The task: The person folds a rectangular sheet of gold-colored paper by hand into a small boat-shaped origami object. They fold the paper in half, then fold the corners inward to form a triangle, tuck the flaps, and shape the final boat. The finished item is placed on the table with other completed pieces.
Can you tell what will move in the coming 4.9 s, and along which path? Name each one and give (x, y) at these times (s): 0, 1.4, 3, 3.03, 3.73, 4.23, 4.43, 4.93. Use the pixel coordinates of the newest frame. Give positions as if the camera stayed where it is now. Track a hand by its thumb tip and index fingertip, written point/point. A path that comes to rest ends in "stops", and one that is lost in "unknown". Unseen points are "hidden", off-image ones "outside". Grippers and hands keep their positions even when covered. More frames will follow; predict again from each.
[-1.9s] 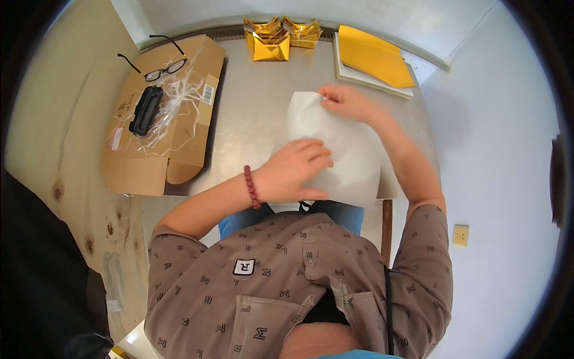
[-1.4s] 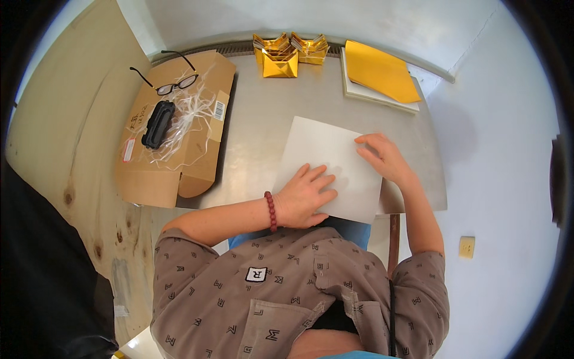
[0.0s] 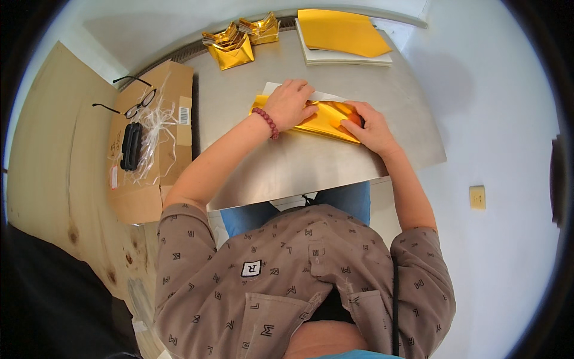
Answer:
gold foil paper sheet with white back: (314, 117) (296, 143) (275, 135) (276, 134) (289, 133) (291, 135) (277, 135) (284, 152)
left hand: (315, 106)/(312, 91) (302, 100)/(301, 78) (252, 83)/(253, 78) (250, 82)/(251, 78) (243, 80)/(244, 85) (250, 82)/(250, 86) (259, 85)/(259, 86) (281, 99)/(282, 98)
right hand: (345, 122)/(344, 107) (325, 101)/(323, 93) (313, 102)/(317, 92) (312, 101)/(315, 91) (325, 74)/(329, 80) (341, 63)/(336, 81) (339, 63)/(339, 58) (302, 95)/(305, 91)

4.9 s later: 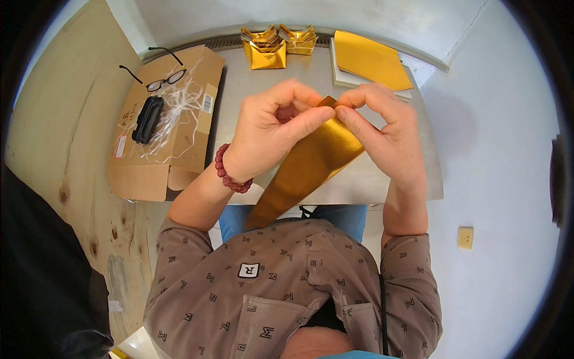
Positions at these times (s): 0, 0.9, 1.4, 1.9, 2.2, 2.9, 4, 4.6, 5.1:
gold foil paper sheet with white back: (312, 160) (319, 140) (327, 118) (326, 118) (326, 118) (313, 137) (312, 144) (306, 145) (315, 144)
left hand: (322, 110)/(321, 109) (304, 123)/(305, 121) (282, 115)/(283, 112) (273, 112)/(273, 109) (273, 111)/(270, 109) (276, 123)/(272, 119) (295, 137)/(309, 133) (305, 126)/(322, 117) (311, 148)/(325, 119)
right hand: (340, 112)/(343, 109) (359, 97)/(360, 92) (395, 82)/(396, 78) (406, 84)/(404, 80) (408, 86)/(406, 84) (363, 107)/(361, 109) (346, 121)/(348, 118) (321, 143)/(320, 133) (306, 197)/(305, 168)

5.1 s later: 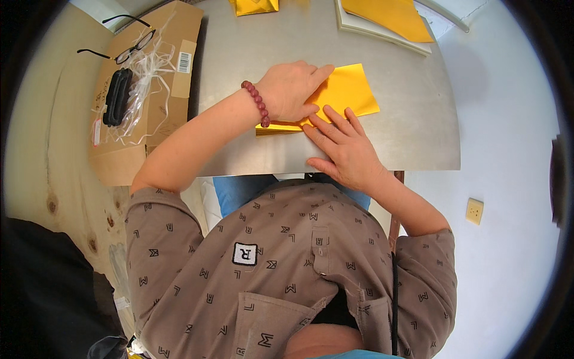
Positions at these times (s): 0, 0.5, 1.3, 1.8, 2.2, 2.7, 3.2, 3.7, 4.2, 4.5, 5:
left hand: (314, 103)/(330, 69) (307, 124)/(321, 78) (305, 131)/(319, 80) (288, 138)/(292, 79) (321, 168)/(320, 119) (288, 181)/(288, 142) (290, 121)/(296, 95) (290, 135)/(291, 94) unknown
right hand: (309, 162)/(307, 127) (343, 142)/(343, 121) (318, 90)/(321, 64) (303, 113)/(321, 62) (306, 105)/(319, 61) (307, 100)/(316, 60) (305, 105)/(315, 60) (313, 121)/(313, 62) (366, 109)/(384, 62) (346, 123)/(349, 83) (318, 138)/(318, 117)

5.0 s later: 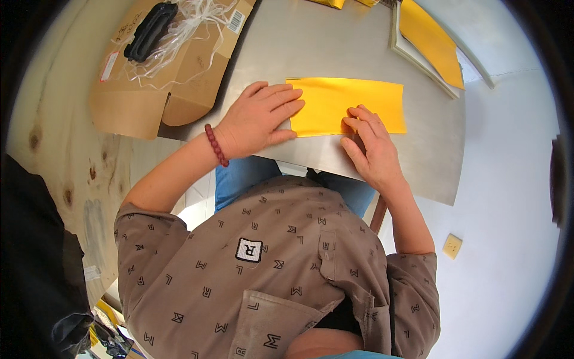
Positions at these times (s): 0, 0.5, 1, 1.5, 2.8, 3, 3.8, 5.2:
left hand: (289, 135)/(300, 105) (293, 172)/(311, 141) (285, 170)/(300, 138) (284, 172)/(299, 136) (313, 175)/(326, 139) (313, 175)/(324, 137) (310, 173)/(318, 134) (303, 172)/(307, 128)
right hand: (345, 141)/(350, 121) (326, 176)/(324, 145) (332, 175)/(327, 150) (337, 171)/(331, 152) (342, 113)/(347, 113) (343, 111)/(348, 112) (344, 110)/(350, 111) (337, 109)/(350, 114)

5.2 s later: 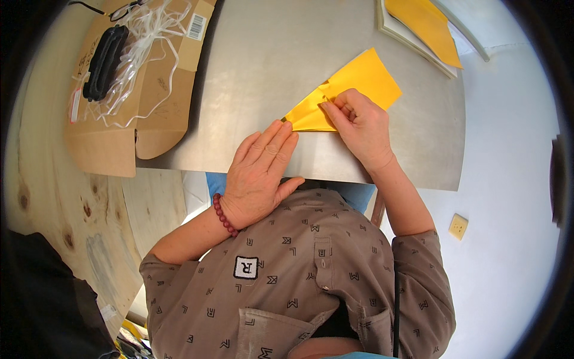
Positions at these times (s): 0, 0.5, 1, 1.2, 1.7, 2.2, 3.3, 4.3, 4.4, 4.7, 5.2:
gold foil paper sheet with white back: (343, 96) (343, 95) (344, 95) (345, 94) (345, 99) (345, 98) (345, 94) (344, 133) (343, 132) (344, 132) (336, 132)
left hand: (296, 179)/(294, 133) (297, 178)/(295, 132) (303, 175)/(296, 126) (304, 171)/(297, 124) (297, 164)/(296, 126) (301, 166)/(298, 122) (299, 171)/(300, 137) (343, 118)/(355, 102) (341, 117)/(354, 101) (325, 127)/(339, 112) (289, 175)/(303, 148)
right hand: (326, 106)/(340, 109) (325, 106)/(341, 110) (324, 105)/(341, 109) (324, 105)/(341, 109) (276, 170)/(286, 121) (336, 164)/(346, 129) (348, 153)/(350, 125) (350, 137)/(360, 113) (349, 139)/(359, 114) (345, 147)/(349, 123) (342, 148)/(346, 132)

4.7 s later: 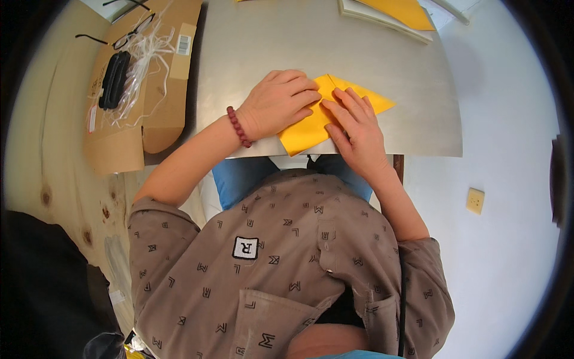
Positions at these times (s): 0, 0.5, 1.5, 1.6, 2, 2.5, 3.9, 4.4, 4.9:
gold foil paper sheet with white back: (326, 111) (318, 112) (326, 97) stops
left hand: (308, 110)/(318, 94) (282, 160)/(289, 131) (293, 107)/(281, 111) (293, 107)/(281, 111) (293, 105)/(286, 100) (295, 165)/(307, 128) (295, 172)/(300, 122) (295, 171)/(293, 116) (298, 161)/(290, 112)
right hand: (330, 126)/(328, 101) (328, 127)/(328, 111) (329, 119)/(334, 118) (329, 118)/(335, 119) (329, 115)/(336, 119) (333, 116)/(341, 118) (333, 115)/(343, 121) (332, 115)/(343, 121) (331, 114)/(325, 93)

